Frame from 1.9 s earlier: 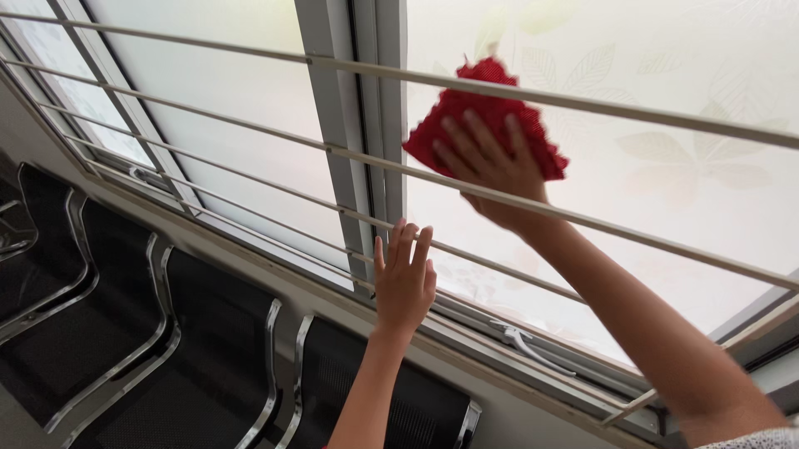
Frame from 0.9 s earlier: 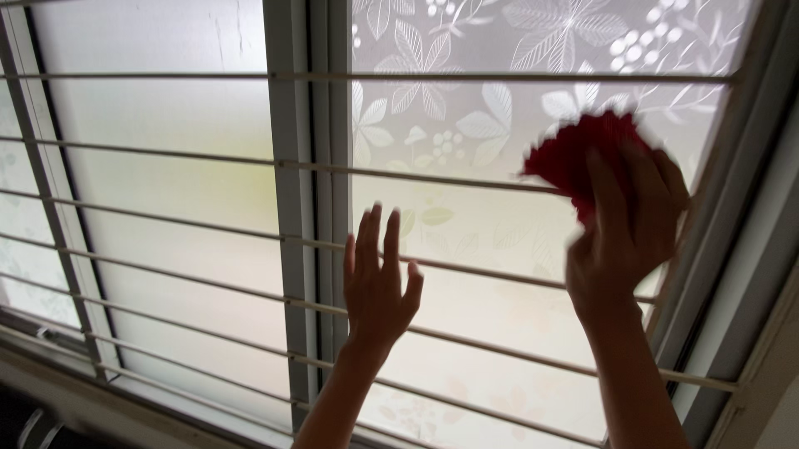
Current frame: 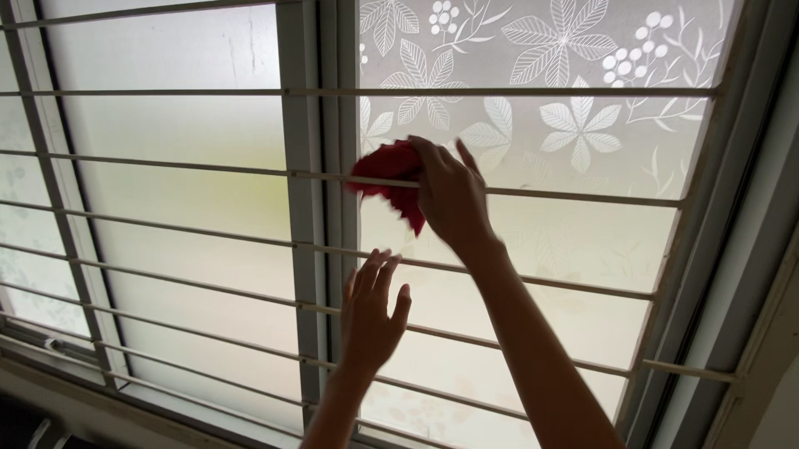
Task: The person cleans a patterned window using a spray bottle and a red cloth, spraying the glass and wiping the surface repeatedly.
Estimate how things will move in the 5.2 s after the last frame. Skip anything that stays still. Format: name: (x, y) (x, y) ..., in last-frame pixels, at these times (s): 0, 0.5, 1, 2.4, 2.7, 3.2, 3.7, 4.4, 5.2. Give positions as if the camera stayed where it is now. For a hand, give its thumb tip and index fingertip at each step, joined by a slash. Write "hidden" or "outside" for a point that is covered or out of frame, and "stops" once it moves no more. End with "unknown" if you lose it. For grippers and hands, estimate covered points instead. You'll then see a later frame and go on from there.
red cloth: (395, 181) outside (472, 415) outside outside outside outside hidden hidden
left hand: (405, 289)/(395, 254) outside/(421, 443) outside outside outside outside outside outside unknown
right hand: (427, 166)/(411, 140) outside (422, 436)/(447, 418) outside outside outside outside unknown

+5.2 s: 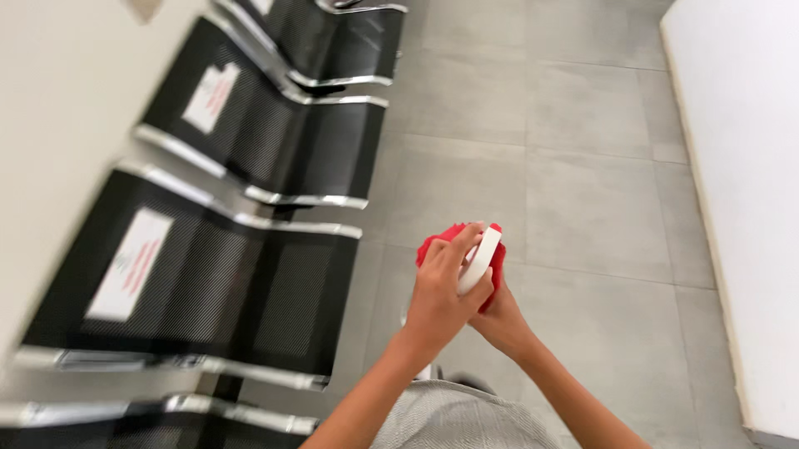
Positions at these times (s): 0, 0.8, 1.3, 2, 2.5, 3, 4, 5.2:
red cloth: (452, 256) (416, 263) (363, 211) (134, 221) (83, 227) (130, 193) (142, 240) (129, 301)
clear spray bottle with white and red nozzle: (476, 267) (383, 295) (204, 268) outside hidden outside (91, 417) (163, 421)
left hand: (491, 276)/(480, 226) (393, 267)/(374, 232) (270, 244)/(212, 220) outside outside outside (177, 379)/(114, 415) (231, 412)/(175, 418)
right hand: (456, 299)/(478, 242) (403, 280)/(395, 249) (374, 182)/(355, 186) (129, 178)/(103, 192) (71, 195)/(46, 200) (124, 162)/(108, 168) (126, 231)/(120, 235) (97, 282)/(103, 294)

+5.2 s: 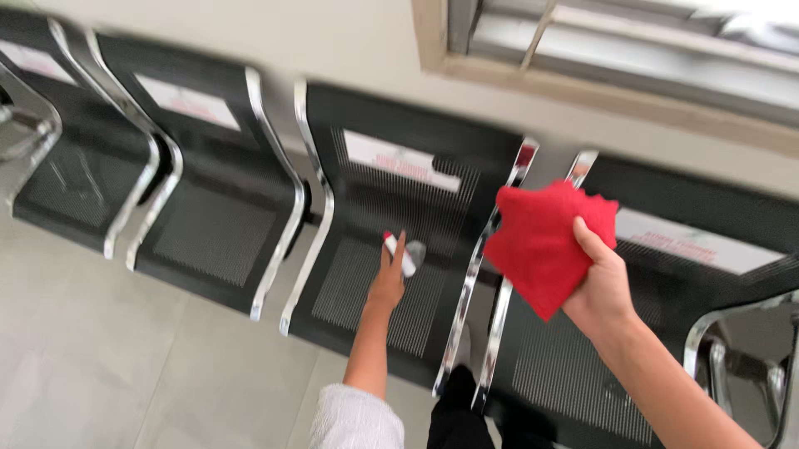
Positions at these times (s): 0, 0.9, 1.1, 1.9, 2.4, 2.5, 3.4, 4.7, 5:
red cloth: (549, 243) outside outside (620, 27) outside (559, 10) (604, 28) outside outside
clear spray bottle with white and red nozzle: (408, 254) (495, 321) stops
left hand: (397, 279)/(399, 234) (685, 135)/(711, 89) (686, 152)/(712, 96) (669, 167)/(703, 117) (670, 161)/(705, 118) (660, 161)/(687, 126) (648, 175)/(677, 136) (632, 165)/(670, 117) (627, 173)/(656, 128)
right hand: (581, 221)/(555, 211) outside outside (624, 72)/(565, 55) outside (552, 21)/outside (612, 36)/(581, 11) outside (717, 18)/outside

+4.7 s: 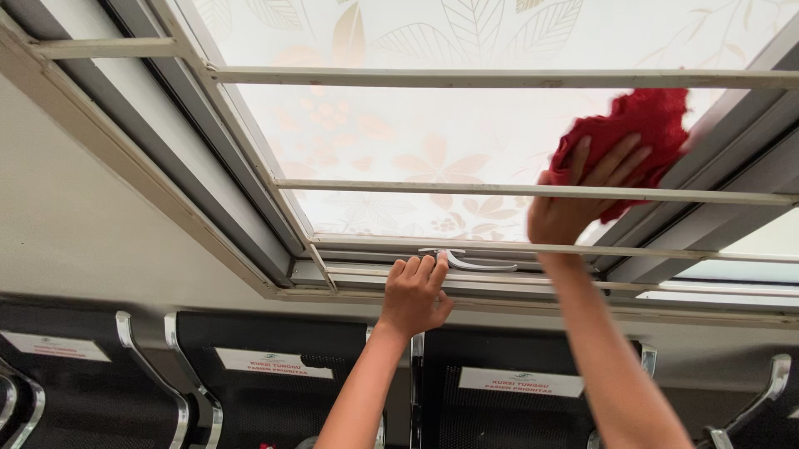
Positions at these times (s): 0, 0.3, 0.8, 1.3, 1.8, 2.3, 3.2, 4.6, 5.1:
red cloth: (622, 150) (487, 173) (456, 191) (408, 224) (456, 232) (365, 223) (437, 199) (572, 218) (436, 246)
left hand: (437, 294)/(442, 260) (439, 300)/(440, 267) (424, 295)/(433, 258) (378, 290)/(362, 248) (357, 290)/(349, 247) (371, 293)/(357, 250) (375, 288)/(366, 253) (368, 288)/(368, 253) (378, 285)/(364, 255)
right hand: (546, 176)/(580, 140) (439, 204)/(445, 174) (448, 226)/(433, 200) (404, 258)/(383, 226) (444, 267)/(424, 245) (361, 251)/(345, 221) (412, 223)/(394, 195) (539, 245)/(547, 211) (399, 250)/(407, 249)

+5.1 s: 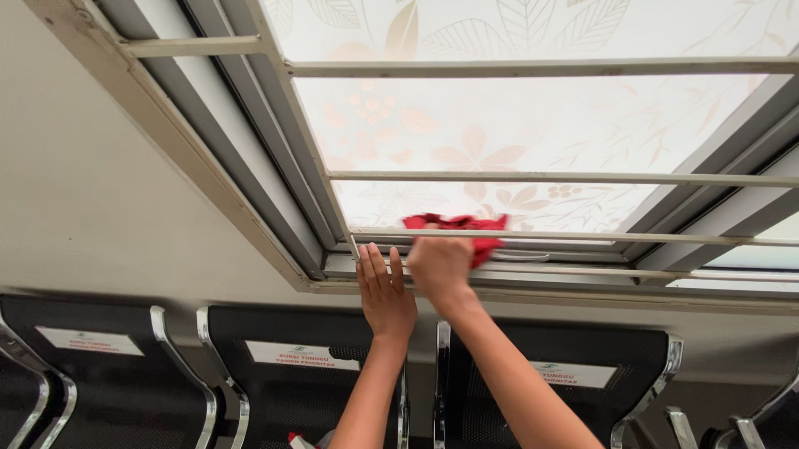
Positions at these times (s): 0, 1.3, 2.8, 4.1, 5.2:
red cloth: (459, 237) (438, 426) outside outside outside
left hand: (403, 279)/(391, 248) (445, 402)/(449, 394) (335, 435)/(345, 431) outside/(437, 439) outside
right hand: (424, 242)/(431, 242) (452, 434)/(456, 386) (526, 429)/(525, 438) outside outside

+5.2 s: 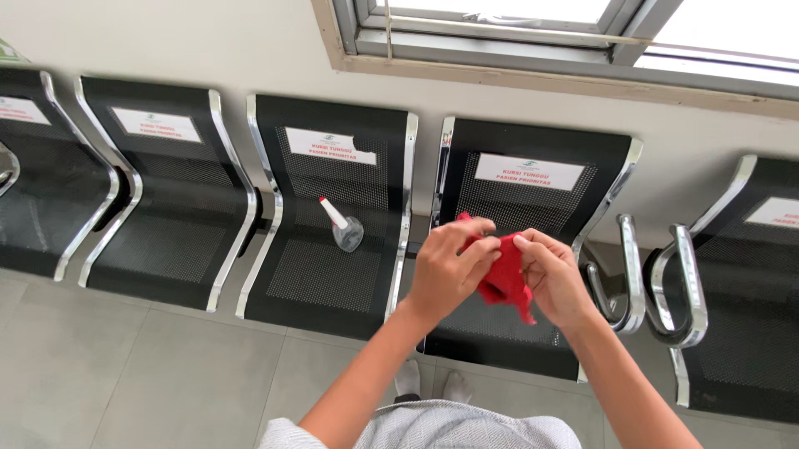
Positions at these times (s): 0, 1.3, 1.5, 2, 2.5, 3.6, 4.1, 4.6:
red cloth: (502, 268) (465, 247) (452, 267) (475, 282) (457, 312) (464, 238) (482, 224) (536, 171)
clear spray bottle with white and red nozzle: (345, 228) (345, 228) (345, 228) (345, 228) (345, 228) (363, 234) (367, 203) (481, 131)
left hand: (498, 251)/(491, 240) (469, 239)/(471, 220) (456, 238)/(461, 218) (480, 261)/(484, 220) (485, 296)/(509, 246) (356, 248)/(364, 233) (365, 216)/(368, 202) (459, 120)/(486, 50)
right hand: (525, 239)/(518, 248) (475, 253)/(476, 244) (468, 262)/(470, 250) (504, 239)/(473, 269) (474, 257)/(468, 278) (469, 223)/(466, 225) (491, 205)/(481, 200) (453, 170)/(499, 79)

